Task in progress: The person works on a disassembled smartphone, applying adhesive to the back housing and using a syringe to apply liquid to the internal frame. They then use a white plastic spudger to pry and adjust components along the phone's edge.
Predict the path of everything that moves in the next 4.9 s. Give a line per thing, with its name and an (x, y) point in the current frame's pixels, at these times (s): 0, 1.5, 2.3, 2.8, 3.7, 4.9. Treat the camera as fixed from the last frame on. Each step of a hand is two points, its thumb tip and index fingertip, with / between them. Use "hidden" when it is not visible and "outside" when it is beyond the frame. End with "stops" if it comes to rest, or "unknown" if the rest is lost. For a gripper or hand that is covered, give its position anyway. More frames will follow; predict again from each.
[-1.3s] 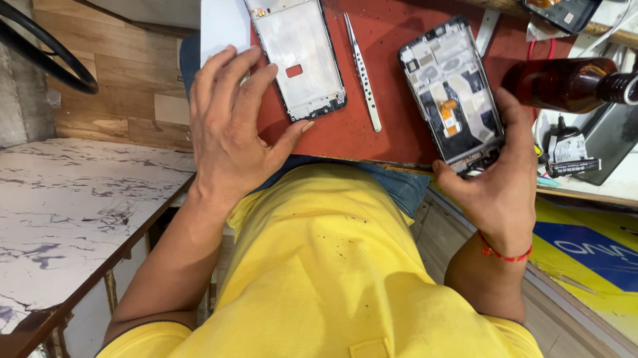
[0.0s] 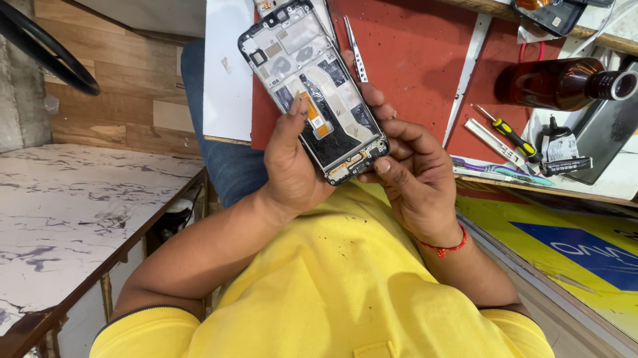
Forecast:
phone frame with orange flex cable: (313, 92) (255, 100) (272, 114) (280, 115) (281, 109) (232, 98)
left hand: (292, 99)/(351, 70) (220, 136)/(292, 79) (212, 107)/(297, 71) (224, 104)/(303, 72) (236, 106)/(313, 78) (182, 118)/(267, 70)
right hand: (384, 161)/(385, 127) (402, 154)/(432, 135) (359, 175)/(389, 152) (362, 180)/(394, 159) (368, 180)/(388, 165) (356, 112)/(381, 101)

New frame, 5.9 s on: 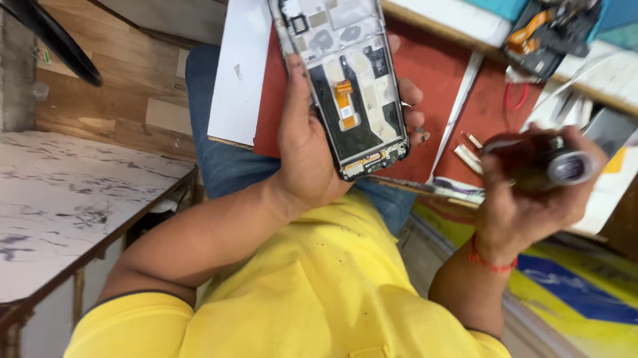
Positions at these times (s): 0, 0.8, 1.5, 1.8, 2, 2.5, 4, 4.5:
phone frame with orange flex cable: (339, 80) (329, 65) (295, 78) (310, 76) (318, 76) (330, 77) hidden hidden
brown bottle with yellow label: (535, 161) (423, 152) (481, 162) (425, 161) (412, 157) (414, 157) (380, 152) (356, 144)
left hand: (281, 58)/(385, 52) (273, 45)/(365, 33) (236, 66)/(333, 42) (251, 66)/(343, 47) (259, 62)/(349, 46) (274, 59)/(357, 45) unknown
right hand: (481, 152)/(563, 140) (433, 146)/(440, 134) (447, 174)/(509, 138) (416, 169)/(440, 138) (410, 166)/(424, 140) (414, 165)/(421, 146) (366, 168)/(381, 128) (351, 164)/(348, 122)

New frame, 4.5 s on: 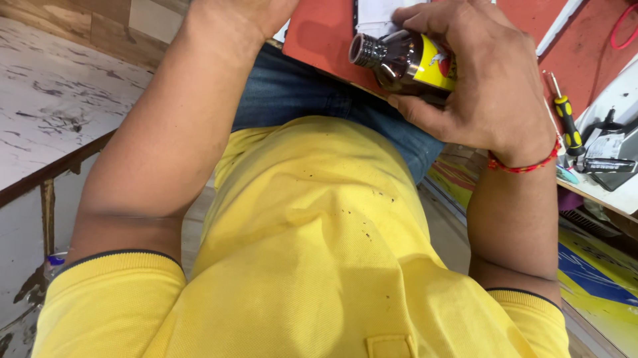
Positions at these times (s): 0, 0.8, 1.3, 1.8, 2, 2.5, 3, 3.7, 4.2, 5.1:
brown bottle with yellow label: (417, 64) (550, 89) (591, 89) (595, 76) (603, 73) (607, 75) (610, 51) (614, 45) (608, 42) (586, 56)
right hand: (401, 93)/(417, 27) (500, 114)/(573, 55) (577, 115)/(619, 74) (591, 103)/(632, 61) (596, 97)/outside (597, 103)/outside (561, 77)/outside (565, 69)/outside (560, 63)/outside (569, 76)/(633, 34)

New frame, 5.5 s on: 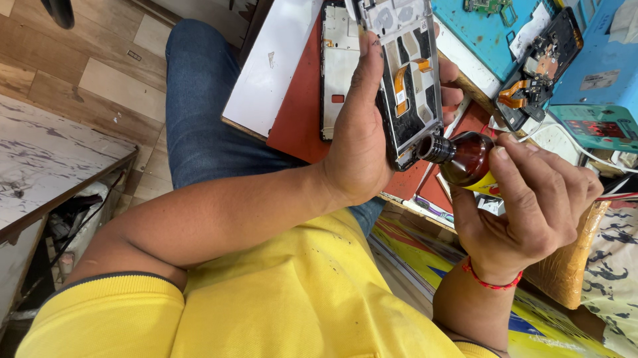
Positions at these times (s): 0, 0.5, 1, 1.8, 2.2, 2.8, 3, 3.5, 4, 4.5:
phone frame with orange flex cable: (401, 72) (399, 71) (404, 72) (367, 73) (353, 74) (359, 78) (366, 80) (364, 78) (371, 76) (357, 76)
brown bottle with yellow label: (473, 162) (482, 163) (538, 180) (472, 156) (469, 150) stops
left hand: (362, 48)/(429, 64) (356, 43)/(427, 64) (345, 36)/(440, 52) (308, 38)/(401, 56) (300, 42)/(386, 54) (318, 59)/(383, 55) (328, 64)/(388, 56) (337, 65)/(387, 51) (350, 75)/(397, 72) (330, 66)/(378, 57)
right hand: (461, 170)/(494, 151) (469, 171)/(507, 150) (493, 192)/(580, 164) (452, 157)/(500, 157) (446, 153)/(501, 157) (363, 239)/(390, 197) (334, 230)/(361, 169) (350, 267)/(389, 198) (340, 272)/(382, 166) (377, 241)/(443, 196)

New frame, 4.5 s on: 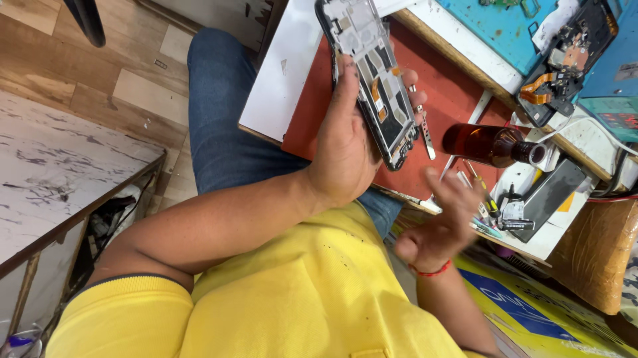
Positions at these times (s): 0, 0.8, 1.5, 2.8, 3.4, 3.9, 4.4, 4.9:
phone frame with orange flex cable: (369, 78) (411, 83) (388, 85) (363, 79) (279, 72) (344, 80) (358, 84) (352, 93)
white utility knife: (469, 185) (469, 185) (469, 185) (469, 185) (469, 185) (460, 196) (459, 233) (447, 206)
left hand: (340, 70)/(390, 58) (394, 77)/(435, 63) (356, 71)/(410, 58) (311, 51)/(398, 61) (207, 68)/(301, 76) (289, 60)/(374, 70) (306, 56)/(391, 69) (302, 63)/(389, 68)
right hand: (392, 243)/(459, 197) (420, 171)/(499, 188) (326, 255)/(369, 257) (397, 190)/(425, 179) (427, 185)/(438, 179) (461, 208)/(473, 202) (451, 217)/(459, 217) (437, 197)/(434, 191)

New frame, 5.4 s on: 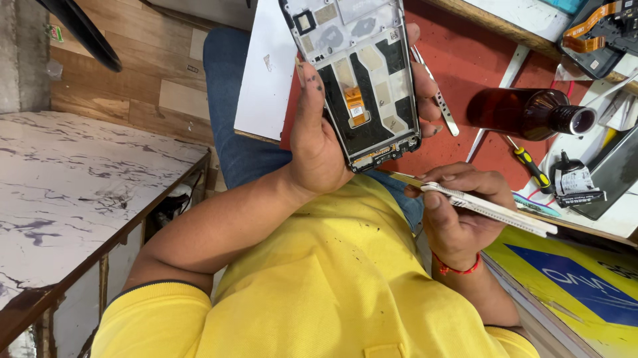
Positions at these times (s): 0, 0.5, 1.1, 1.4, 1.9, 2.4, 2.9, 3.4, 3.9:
phone frame with orange flex cable: (354, 78) (347, 83) (348, 85) (350, 87) (353, 89) (337, 89) (346, 94) stops
white utility knife: (481, 207) (487, 194) (481, 191) (480, 191) (483, 189) (474, 210) (489, 195) (483, 189) (482, 188)
right hand: (434, 189)/(453, 182) (438, 172)/(460, 169) (433, 171)/(452, 169) (430, 171)/(450, 169) (434, 173)/(453, 166) (423, 184)/(440, 179) (440, 177)/(457, 174) (432, 169)/(452, 167) (429, 168)/(448, 167)

